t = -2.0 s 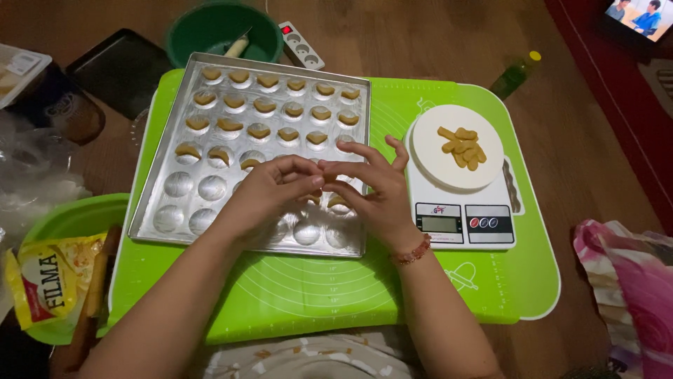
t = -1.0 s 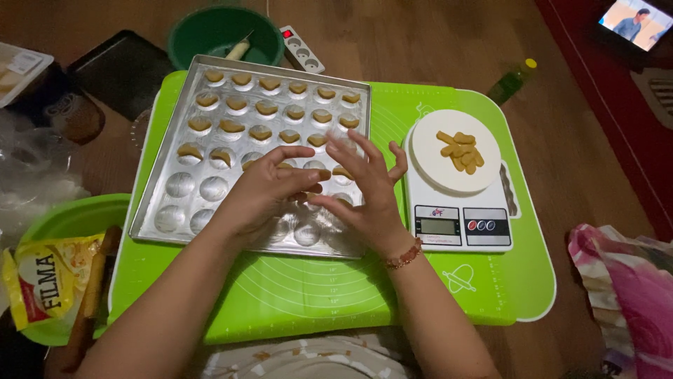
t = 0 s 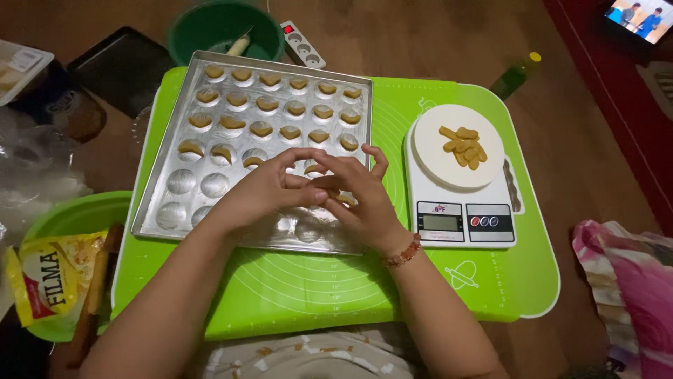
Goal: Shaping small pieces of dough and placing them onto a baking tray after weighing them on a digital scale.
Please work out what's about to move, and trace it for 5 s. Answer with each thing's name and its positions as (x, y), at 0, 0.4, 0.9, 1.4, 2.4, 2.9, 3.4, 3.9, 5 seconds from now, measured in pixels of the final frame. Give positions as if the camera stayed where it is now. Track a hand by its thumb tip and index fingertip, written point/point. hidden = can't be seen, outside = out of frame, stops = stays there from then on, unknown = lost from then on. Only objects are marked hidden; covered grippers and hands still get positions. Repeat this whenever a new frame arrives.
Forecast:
small tan dough piece: (330, 192) (328, 194) (322, 184) (318, 174) (314, 174) (286, 188) (287, 188) (290, 194) (285, 193)
left hand: (320, 198)/(322, 158) (321, 198)/(323, 156) (315, 192)/(313, 150) (319, 173)/(322, 153) (308, 178)/(308, 177) (287, 192)/(277, 188) (287, 191)/(276, 185) (286, 194)/(281, 190) (286, 171)/(282, 169)
right hand: (319, 201)/(316, 155) (314, 208)/(321, 153) (308, 216)/(329, 149) (328, 184)/(346, 146) (317, 206)/(352, 145) (334, 181)/(360, 138) (338, 175)/(359, 143) (340, 173)/(360, 141) (471, 142)/(479, 135)

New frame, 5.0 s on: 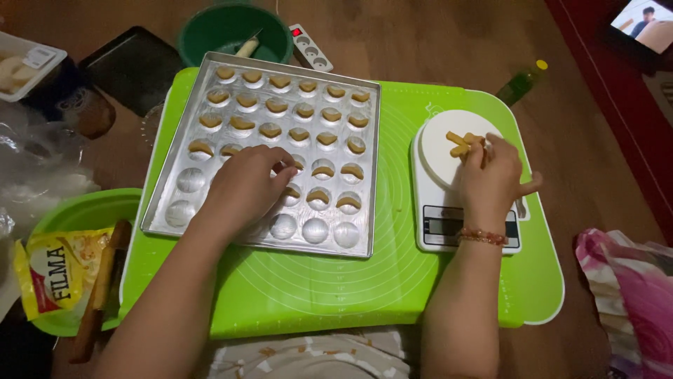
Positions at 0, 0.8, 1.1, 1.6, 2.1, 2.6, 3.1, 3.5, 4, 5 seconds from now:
small tan dough piece: hidden hidden hidden (486, 149) (335, 178) (320, 166) (331, 176) (337, 182) (338, 185) (327, 186)
short tan dough piece: hidden hidden hidden hidden (344, 177) (396, 160) (421, 163) (444, 166) stops
left hand: (293, 171)/(288, 169) (294, 173)/(291, 171) (295, 173)/(292, 171) (298, 177)/(295, 175) (334, 194)/(336, 170) (319, 175)/(326, 158) (326, 181)/(332, 171) (329, 189)/(329, 158) (336, 188)/(331, 163) (330, 194)/(326, 151)
right hand: (478, 147)/(485, 140) (478, 152)/(474, 145) (477, 154)/(482, 140) (495, 147)/(501, 129) (347, 174)/(345, 155) (396, 164)/(403, 138) (429, 154)/(442, 137) (334, 197)/(338, 167) (340, 194)/(358, 146) (336, 194)/(350, 148)

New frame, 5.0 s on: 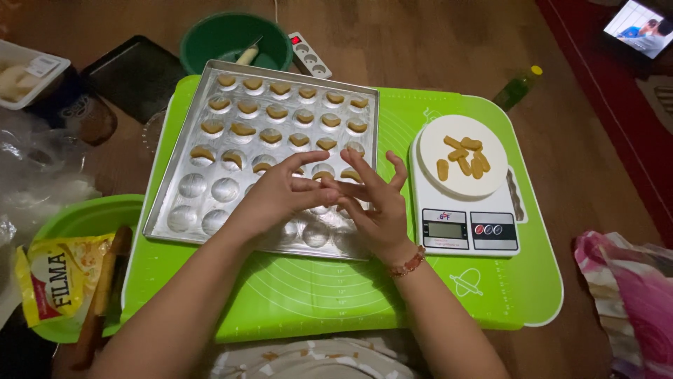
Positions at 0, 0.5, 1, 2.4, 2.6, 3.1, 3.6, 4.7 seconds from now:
small tan dough piece: (329, 189) (342, 201) (341, 200) (334, 180) (337, 180) (339, 178) (346, 176) (333, 176)
left hand: (332, 197)/(328, 155) (338, 204)/(336, 161) (337, 204)/(337, 158) (334, 186)/(339, 167) (335, 184)/(339, 171) (338, 190)/(340, 172) (346, 190)/(341, 163) (334, 181)/(332, 163)
right hand: (338, 197)/(352, 151) (328, 215)/(339, 156) (337, 206)/(349, 156) (342, 193)/(355, 161) (342, 191)/(361, 156) (349, 187)/(373, 150) (355, 185)/(384, 152) (340, 199)/(348, 169)

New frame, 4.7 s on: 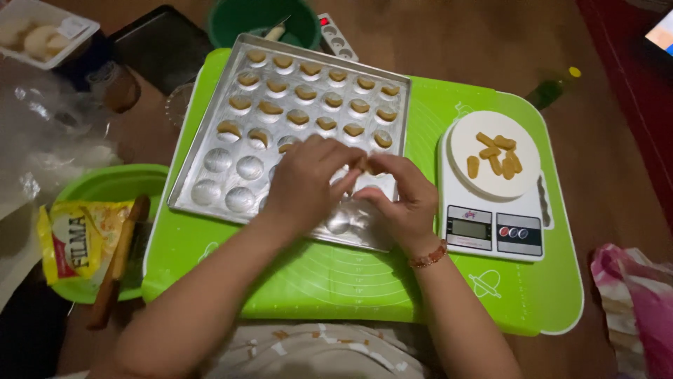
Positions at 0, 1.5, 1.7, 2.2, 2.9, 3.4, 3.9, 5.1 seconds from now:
small tan dough piece: (362, 165) (289, 175) (288, 180) (279, 173) (282, 173) (275, 180) stops
left hand: (358, 171)/(357, 152) (281, 172)/(288, 170) (283, 177)/(286, 168) (273, 168)/(276, 154) (272, 171)/(275, 171) (263, 146)/(266, 144) (256, 112)/(252, 108) (244, 101)/(257, 107)
right hand: (361, 190)/(372, 160) (361, 178)/(365, 164) (327, 192)/(329, 178) (301, 181)/(295, 178) (294, 176)/(293, 173) (381, 183)/(387, 169) (552, 171)/(558, 163) (510, 152)/(516, 141)

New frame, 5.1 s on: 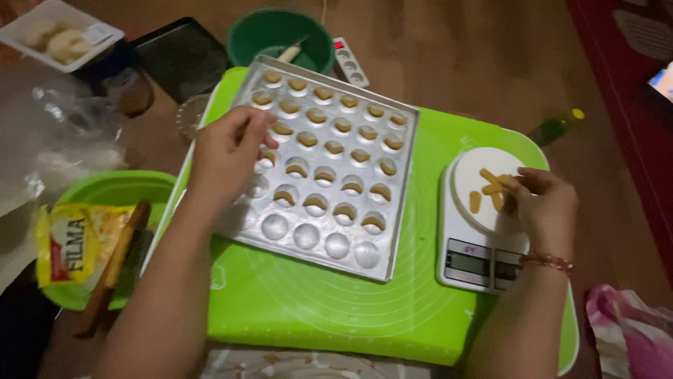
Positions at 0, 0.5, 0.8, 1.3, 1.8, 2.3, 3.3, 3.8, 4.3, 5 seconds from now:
small tan dough piece: (508, 182) (506, 165) (379, 207) (360, 219) (359, 225) (376, 240) (340, 198) hidden hidden hidden
short tan dough piece: hidden hidden hidden hidden hidden (500, 194) (506, 215) stops
left hand: (263, 119)/(274, 124) (308, 166)/(316, 164) (353, 204)/(372, 198) (352, 205)/(364, 209) (353, 212)/(368, 222) (370, 235)/(377, 239) (339, 186)/(349, 188) (343, 192)/(348, 173) (346, 202)/(350, 174) (353, 207)/(359, 176)
right hand: (518, 182)/(525, 171) (516, 164)/(517, 156) (382, 221)/(385, 198) (380, 230)/(373, 210) (369, 250)/(363, 237) (487, 203)/(496, 194) (352, 198)/(352, 176) (348, 199)/(356, 175) (341, 207)/(365, 166) (339, 212)/(370, 162)

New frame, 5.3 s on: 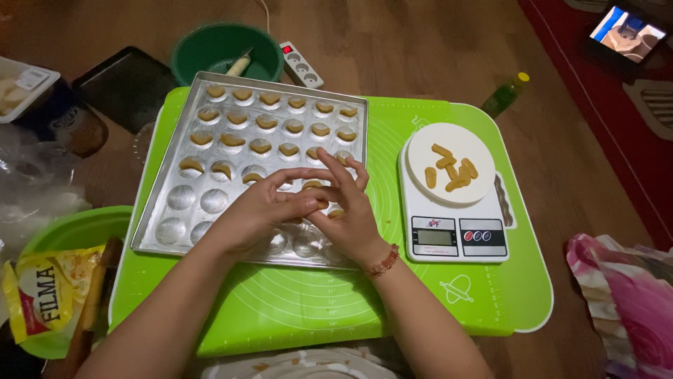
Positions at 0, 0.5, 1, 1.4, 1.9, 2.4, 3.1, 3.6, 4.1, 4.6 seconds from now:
small tan dough piece: (322, 204) (318, 211) (320, 210) (318, 202) (316, 197) (312, 190) (314, 189) (311, 191) (308, 187) (219, 163)
left hand: (314, 202)/(318, 176) (313, 204)/(317, 173) (312, 203)/(313, 177) (308, 203)/(313, 172) (305, 200)/(308, 175) (303, 189)/(308, 173) (302, 189)/(305, 172) (306, 190)/(306, 173) (303, 190)/(303, 171) (217, 166)/(215, 157)
right hand: (301, 211)/(318, 154) (296, 220)/(317, 154) (302, 213)/(312, 158) (304, 212)/(317, 160) (303, 214)/(318, 160) (312, 197)/(329, 157) (311, 203)/(329, 156) (312, 199)/(328, 155) (314, 197)/(338, 151) (328, 192)/(356, 145)

